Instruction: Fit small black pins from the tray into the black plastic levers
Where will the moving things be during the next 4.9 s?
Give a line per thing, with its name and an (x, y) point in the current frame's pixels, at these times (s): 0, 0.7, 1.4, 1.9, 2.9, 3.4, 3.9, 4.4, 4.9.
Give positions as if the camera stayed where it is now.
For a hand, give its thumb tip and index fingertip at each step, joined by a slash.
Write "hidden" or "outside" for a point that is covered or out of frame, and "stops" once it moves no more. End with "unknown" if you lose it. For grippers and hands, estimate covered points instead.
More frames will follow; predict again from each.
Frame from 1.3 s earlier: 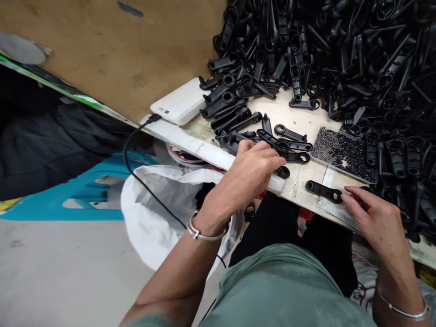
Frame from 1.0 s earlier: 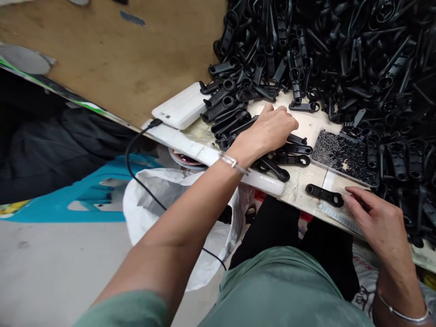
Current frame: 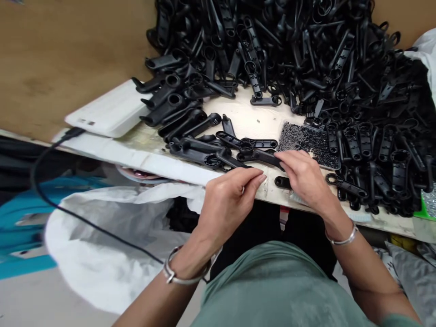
black plastic lever: (262, 158) (280, 170) (282, 173) (268, 172) stops
small black pin: hidden hidden hidden hidden hidden hidden (323, 163) (308, 149) (308, 146)
left hand: (260, 176)/(264, 179) (272, 172)/(280, 177) (278, 159)/(281, 168) (283, 147)/(286, 154) (287, 142)/(290, 149) (300, 141)/(303, 146) (304, 145)/(311, 142) (304, 151)/(313, 136) (305, 149)/(308, 137)
right hand: (283, 163)/(270, 159) (329, 162)/(326, 163) (342, 158)/(333, 157) (372, 182)/(366, 177) (337, 175)/(332, 170) (337, 178)/(333, 173) (323, 164)/(322, 159) (310, 147)/(307, 154) (307, 147)/(307, 150)

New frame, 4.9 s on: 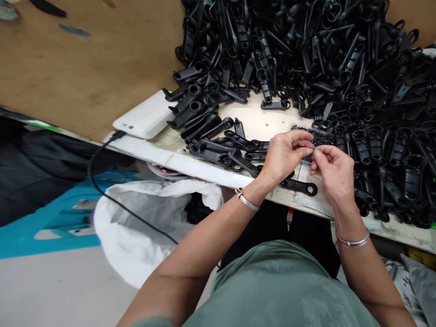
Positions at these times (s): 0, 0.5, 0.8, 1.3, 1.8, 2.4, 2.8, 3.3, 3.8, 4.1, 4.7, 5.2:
small black pin: (313, 149) (316, 154) (314, 157) (323, 183) (323, 192) (321, 194) (321, 194) (316, 200) (319, 202) (320, 199) (311, 191) hidden
left hand: (311, 152)/(314, 140) (304, 147)/(314, 139) (307, 159)/(318, 150) (317, 181)/(315, 169) (323, 194)/(319, 180) (323, 196)/(314, 180) (319, 197)/(316, 181) (315, 202)/(313, 191) (297, 197)/(301, 193) (295, 190)/(294, 195) (294, 196)/(297, 199) (296, 197)/(304, 194)
right hand: (312, 150)/(312, 153) (314, 151)/(314, 156) (313, 158)/(313, 163) (329, 182)/(325, 182) (329, 196)/(326, 189) (322, 195)/(320, 190) (321, 197)/(322, 193) (319, 204)/(313, 202) (320, 204)/(316, 206) (323, 201)/(319, 203) (313, 195)/(312, 197) (314, 192)/(316, 202)

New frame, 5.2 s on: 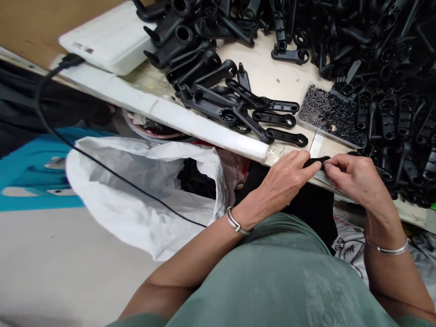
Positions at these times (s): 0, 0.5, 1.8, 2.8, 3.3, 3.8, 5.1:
black plastic lever: (315, 163) (315, 162) (324, 166) outside hidden hidden hidden
black plastic lever: (287, 137) (287, 137) (287, 137) (290, 137) (291, 139) (308, 156) (309, 155)
left hand: (310, 168)/(316, 166) (312, 171)/(313, 171) (304, 173)/(325, 170) (285, 137)/(290, 136) (283, 136)/(286, 139) (296, 159)/(302, 154) (302, 164)/(302, 157)
right hand: (328, 166)/(327, 176) (327, 164)/(329, 175) (343, 169)/(340, 156) outside unknown

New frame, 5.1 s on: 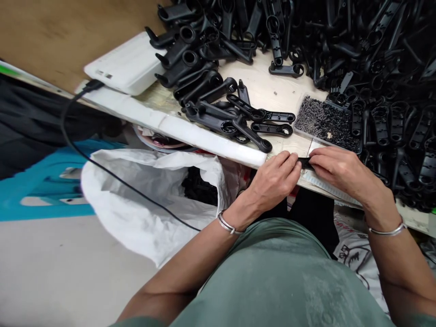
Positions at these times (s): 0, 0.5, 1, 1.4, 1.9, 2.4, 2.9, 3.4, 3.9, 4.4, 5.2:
small black pin: hidden hidden hidden hidden hidden hidden hidden (342, 141) (341, 149) (343, 151) (338, 156)
left hand: (299, 171)/(299, 164) (297, 173)/(299, 166) (297, 174)/(300, 168) (295, 172)/(300, 166) (303, 122)/(299, 140) (312, 121)/(311, 133) (312, 122)/(322, 128) (334, 137)/(331, 127) (347, 154)/(332, 142) (360, 154)/(335, 146) (338, 159)/(334, 157)
right hand: (314, 164)/(309, 168) (314, 161)/(308, 166) (335, 162)/(324, 160) (346, 152)/(336, 148) (342, 134)/(335, 136) (338, 138)/(333, 140) (336, 139)/(334, 141) (343, 140)/(343, 139) (349, 153)/(344, 150) (346, 152)/(342, 149) (338, 158)/(335, 156)

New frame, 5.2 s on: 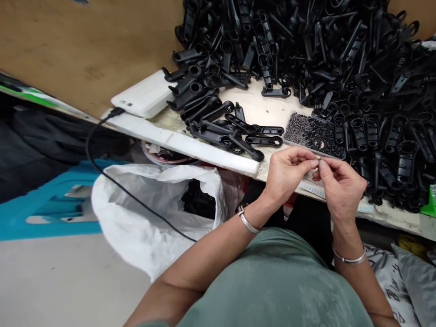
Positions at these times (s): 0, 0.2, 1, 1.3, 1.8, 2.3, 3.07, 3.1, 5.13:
small black pin: (319, 160) (315, 161) (305, 170) (301, 168) hidden hidden hidden hidden hidden
left hand: (319, 162)/(314, 161) (318, 165)/(314, 161) (290, 174)/(292, 176) (291, 175)/(292, 177) (289, 176)/(295, 175) (290, 178)/(297, 176) (290, 173)/(294, 166) (291, 173)/(294, 166) (261, 156)/(262, 156)
right hand: (320, 162)/(318, 161) (317, 163)/(314, 163) (307, 172)/(304, 175) (302, 172)/(300, 173) (302, 170)/(302, 175) (303, 170)/(303, 177) (309, 170)/(316, 159) (309, 171)/(318, 158) unknown

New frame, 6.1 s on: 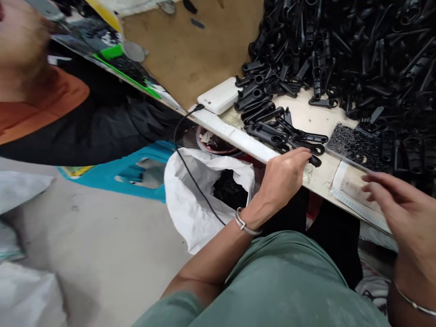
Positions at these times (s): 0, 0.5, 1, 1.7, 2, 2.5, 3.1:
black plastic lever: (309, 158) (346, 171) (344, 176) (348, 182) stops
left hand: (304, 159)/(311, 161) (331, 173)/(339, 165) (333, 177)/(334, 174) (338, 182)/(342, 179) (340, 185)/(345, 181) stops

